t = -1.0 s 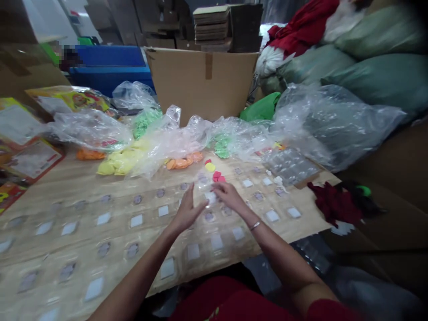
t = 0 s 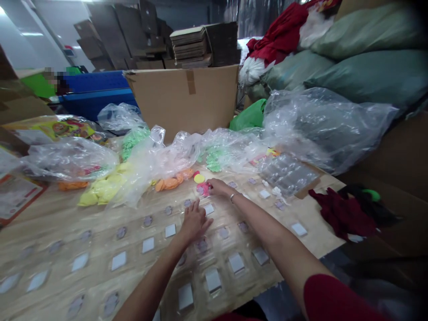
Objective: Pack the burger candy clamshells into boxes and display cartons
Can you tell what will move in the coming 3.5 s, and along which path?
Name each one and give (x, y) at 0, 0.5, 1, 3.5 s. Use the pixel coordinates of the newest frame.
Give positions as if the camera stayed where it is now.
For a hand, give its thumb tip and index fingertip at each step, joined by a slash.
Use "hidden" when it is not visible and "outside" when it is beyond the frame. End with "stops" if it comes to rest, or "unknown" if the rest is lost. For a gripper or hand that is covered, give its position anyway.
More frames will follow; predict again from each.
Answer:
pink candy pieces: (203, 189) (218, 190) (216, 184) (230, 194)
left hand: (211, 220)/(205, 218) (211, 219)/(206, 210) (205, 278)/(202, 257) (245, 305)/(249, 287)
right hand: (207, 193)/(207, 188) (222, 184)/(219, 184) (211, 193)/(213, 190) (314, 229)/(304, 225)

